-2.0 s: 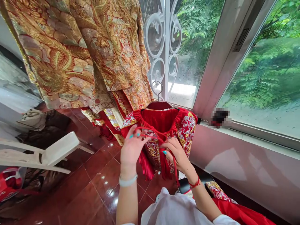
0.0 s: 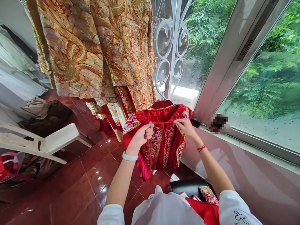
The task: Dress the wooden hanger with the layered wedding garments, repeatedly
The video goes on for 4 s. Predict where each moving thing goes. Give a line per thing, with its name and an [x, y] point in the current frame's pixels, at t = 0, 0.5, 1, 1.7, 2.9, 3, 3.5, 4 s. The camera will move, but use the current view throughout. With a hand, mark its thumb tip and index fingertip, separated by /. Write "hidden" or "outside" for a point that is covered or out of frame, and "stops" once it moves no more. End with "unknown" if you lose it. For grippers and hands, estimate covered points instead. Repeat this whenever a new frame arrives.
left hand: [154, 123]/[150, 127] [144, 127]/[149, 122] [145, 128]/[150, 116] [159, 122]/[162, 120] [147, 125]/[147, 126] [146, 125]/[146, 126] [151, 134]/[152, 128] unknown
right hand: [174, 121]/[175, 127] [182, 126]/[177, 127] [161, 114]/[159, 117] [162, 121]/[160, 124] [173, 115]/[176, 120] [174, 116]/[180, 121] [162, 128]/[159, 128] [157, 124]/[156, 127]

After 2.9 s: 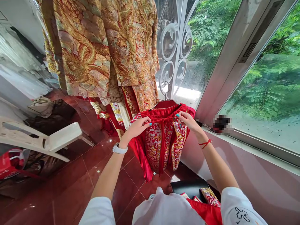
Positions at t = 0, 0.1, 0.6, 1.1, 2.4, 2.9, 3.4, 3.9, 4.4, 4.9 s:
red embroidered pleated skirt with drawstring: [162, 137] [162, 138] [161, 134] [160, 132] [159, 135] [161, 133] [160, 137] [161, 134] [165, 132] [169, 132]
left hand: [150, 124]/[151, 126] [149, 124]/[149, 125] [154, 133]/[155, 128] unknown
right hand: [176, 115]/[179, 120] [178, 116]/[183, 121] [165, 128]/[162, 128] [160, 124]/[159, 127] [184, 117]/[184, 117] [192, 97]/[193, 99] [184, 109]/[187, 110] [191, 105]/[188, 105] [181, 115]/[185, 102] [190, 106]/[190, 107]

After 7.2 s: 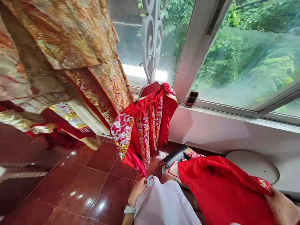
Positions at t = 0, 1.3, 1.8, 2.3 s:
red embroidered pleated skirt with drawstring: [146, 125] [145, 122] [149, 127] [155, 136]

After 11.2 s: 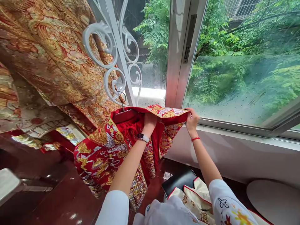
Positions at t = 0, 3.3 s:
left hand: [156, 115]/[157, 113] [153, 162]/[151, 158]
right hand: [189, 112]/[185, 109] [165, 153]/[163, 143]

